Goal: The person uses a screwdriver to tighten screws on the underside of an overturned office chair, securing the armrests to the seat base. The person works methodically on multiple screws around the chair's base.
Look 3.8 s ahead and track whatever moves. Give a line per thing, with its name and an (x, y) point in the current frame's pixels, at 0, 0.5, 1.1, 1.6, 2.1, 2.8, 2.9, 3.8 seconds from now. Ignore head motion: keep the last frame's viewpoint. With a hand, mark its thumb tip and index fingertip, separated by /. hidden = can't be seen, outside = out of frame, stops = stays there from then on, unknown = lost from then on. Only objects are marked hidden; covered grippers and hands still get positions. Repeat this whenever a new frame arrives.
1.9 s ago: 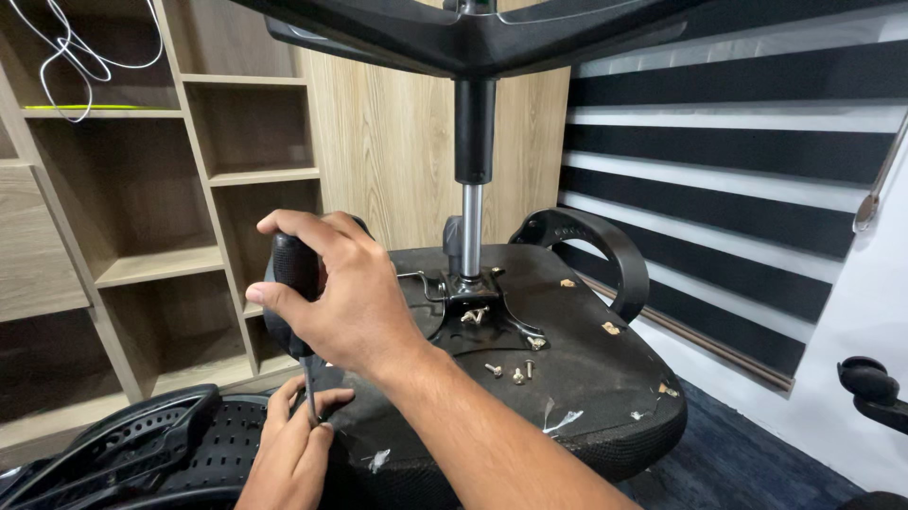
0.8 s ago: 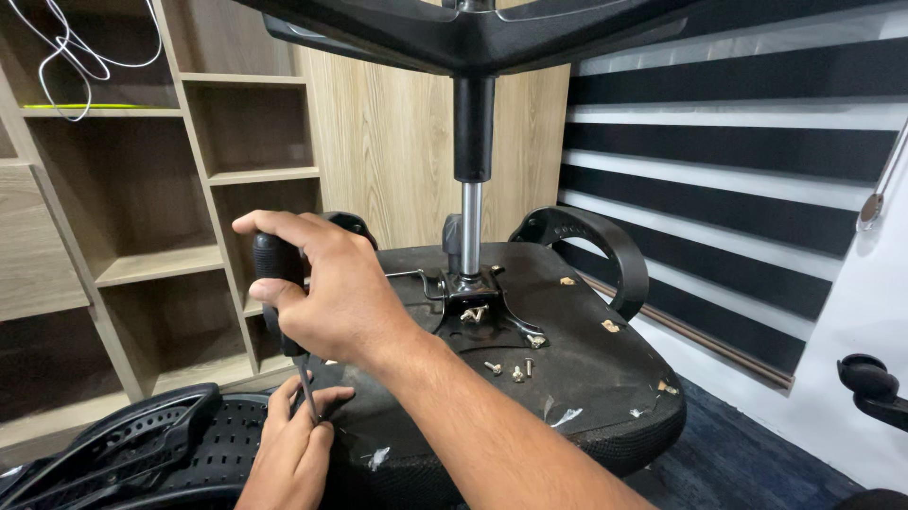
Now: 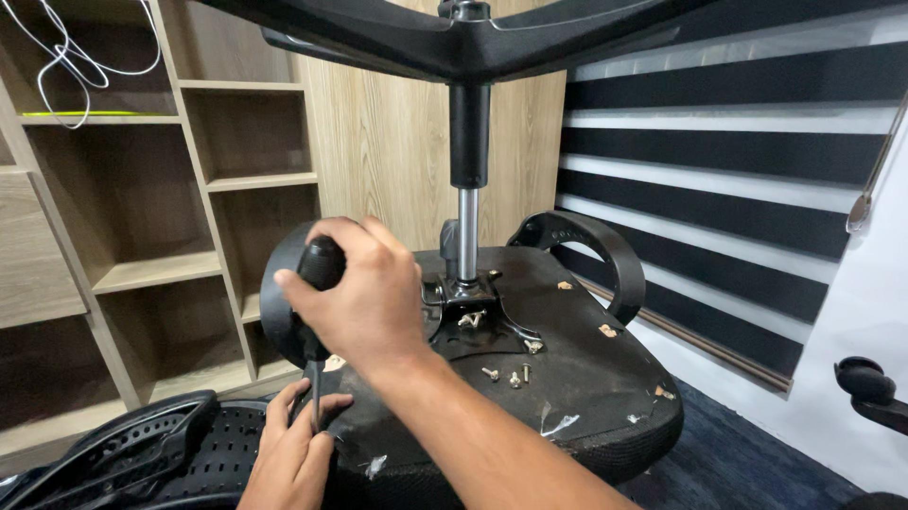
black-handled screwdriver: (315, 334) (292, 333) (318, 327) (311, 332) (295, 329) (293, 330) (292, 331) (320, 327)
right hand: (282, 276)/(311, 243) (234, 300)/(230, 236) (277, 287)/(289, 225) (255, 294)/(293, 235) (252, 299)/(240, 236) (284, 297)/(253, 235) (290, 297)/(256, 238) (305, 268)/(308, 215)

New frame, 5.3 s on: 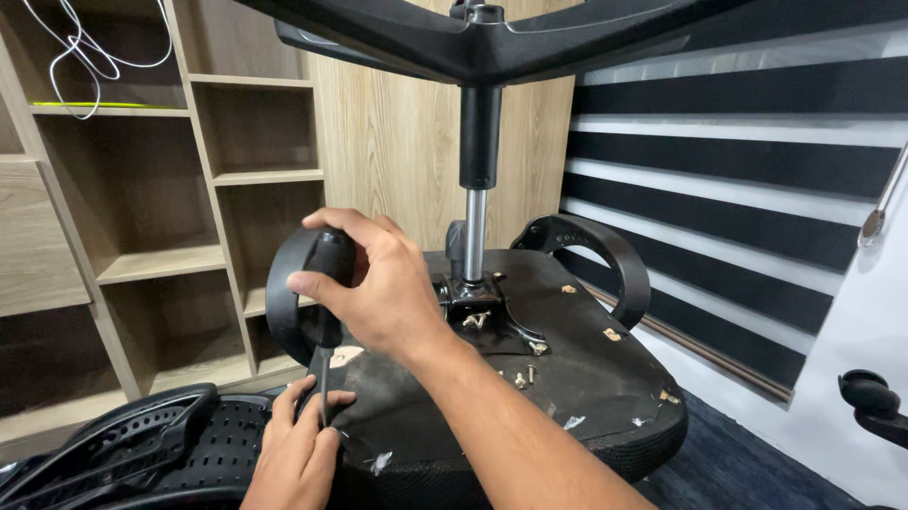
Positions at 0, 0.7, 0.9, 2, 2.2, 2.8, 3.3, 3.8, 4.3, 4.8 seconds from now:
black-handled screwdriver: (329, 323) (351, 309) (360, 288) (360, 245) (350, 255) (342, 248) (352, 243) (352, 258) (360, 258) (359, 264)
left hand: (328, 431)/(342, 395) (347, 406)/(340, 369) (348, 392)/(335, 347) (348, 357)/(336, 337) (348, 360)/(338, 350) (346, 353)/(335, 349) (345, 355)/(333, 348) (346, 355)/(342, 331) stops
right hand: (297, 290)/(316, 230) (328, 263)/(347, 215) (343, 248)/(363, 199) (349, 222)/(348, 187) (324, 242)/(327, 207) (323, 229)/(329, 193) (336, 225)/(337, 183) (343, 233)/(348, 194) (357, 236)/(361, 193) (358, 233)/(360, 201)

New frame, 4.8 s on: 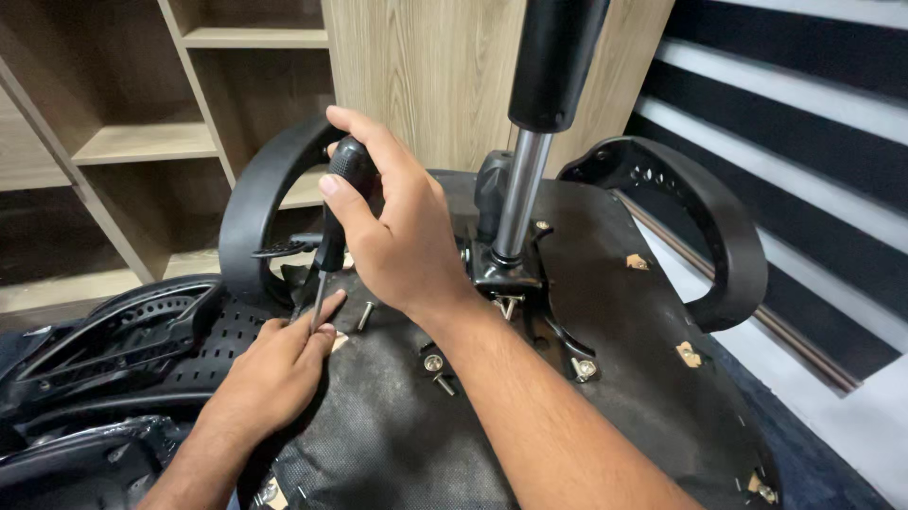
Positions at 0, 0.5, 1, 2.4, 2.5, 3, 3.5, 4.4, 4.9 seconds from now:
black-handled screwdriver: (333, 238) (299, 249) (308, 246) (291, 244) (290, 243) (302, 240) (304, 242) (290, 248) (287, 246)
right hand: (330, 184)/(336, 118) (273, 196)/(270, 128) (280, 189)/(279, 111) (267, 196)/(249, 106) (267, 198)/(246, 99) (262, 197)/(263, 122) (256, 205)/(274, 128) (255, 199)/(233, 116) (246, 192)/(218, 90)

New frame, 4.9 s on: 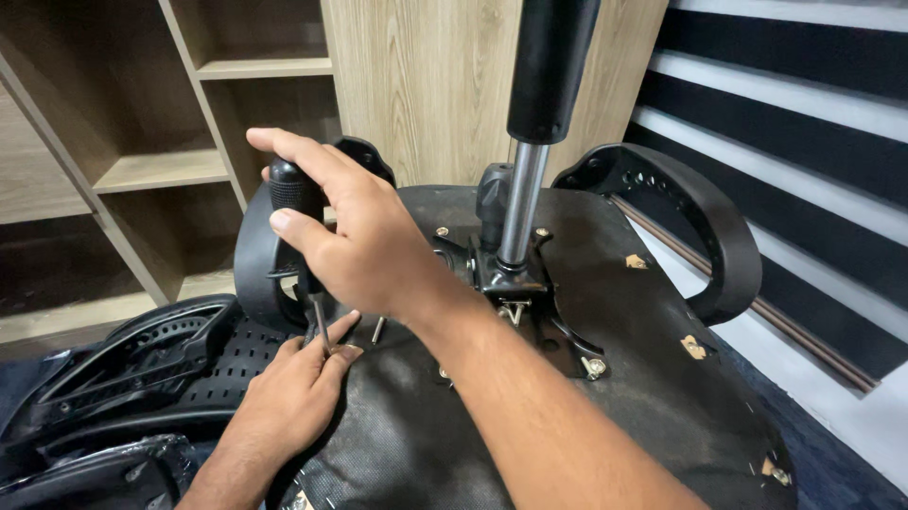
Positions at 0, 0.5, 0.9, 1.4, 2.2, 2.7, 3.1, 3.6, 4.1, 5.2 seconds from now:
right hand: (269, 213)/(245, 123) (268, 208)/(277, 139) (276, 224)/(287, 152) (276, 229)/(283, 154) (290, 214)/(272, 125) (283, 212)/(259, 124) (260, 231)/(256, 159) (266, 232)/(219, 154) (280, 224)/(258, 133) (247, 235)/(247, 175)

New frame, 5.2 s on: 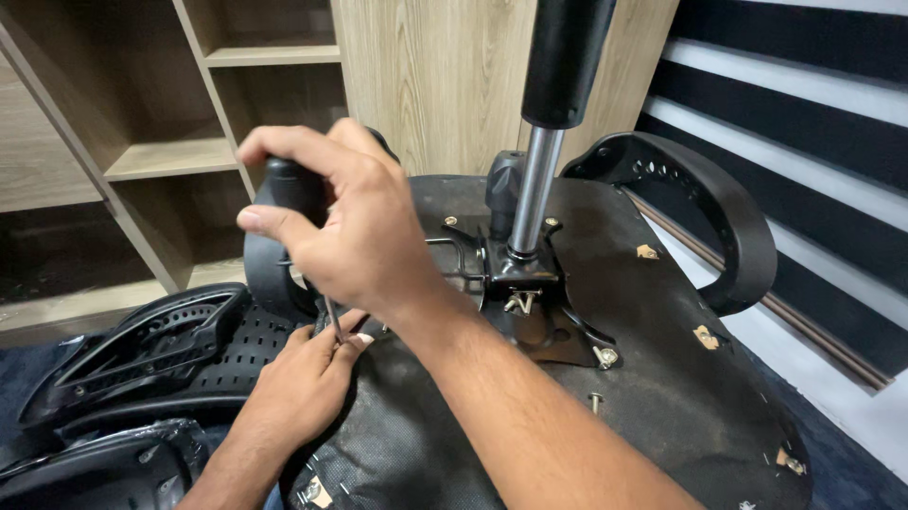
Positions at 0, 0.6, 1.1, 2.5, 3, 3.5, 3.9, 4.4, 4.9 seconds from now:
black-handled screwdriver: (312, 255) (322, 250) (314, 253) (335, 247) (323, 253) (315, 255) (331, 248) stops
right hand: (257, 223)/(257, 163) (274, 211)/(270, 140) (286, 237)/(243, 134) (302, 191)/(303, 123) (279, 222)/(279, 148) (281, 230)/(261, 160) (303, 204)/(290, 112) (304, 201)/(290, 120) (291, 197)/(289, 125)

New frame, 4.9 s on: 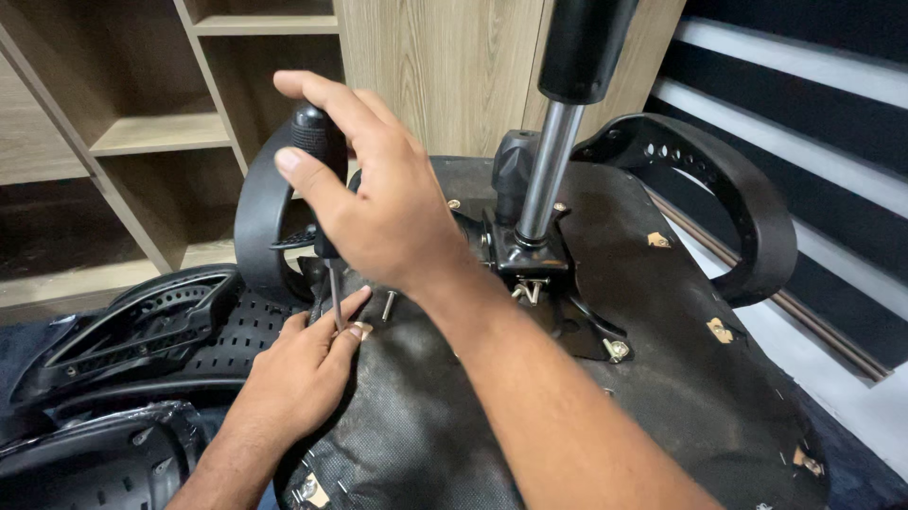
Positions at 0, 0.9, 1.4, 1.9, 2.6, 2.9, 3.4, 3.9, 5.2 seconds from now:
right hand: (286, 166)/(284, 85) (293, 175)/(285, 82) (289, 172)/(279, 76) (293, 162)/(283, 81) (306, 185)/(274, 93) (292, 176)/(321, 108) (270, 193)/(238, 99) (275, 190)/(282, 105) (276, 189)/(263, 87)

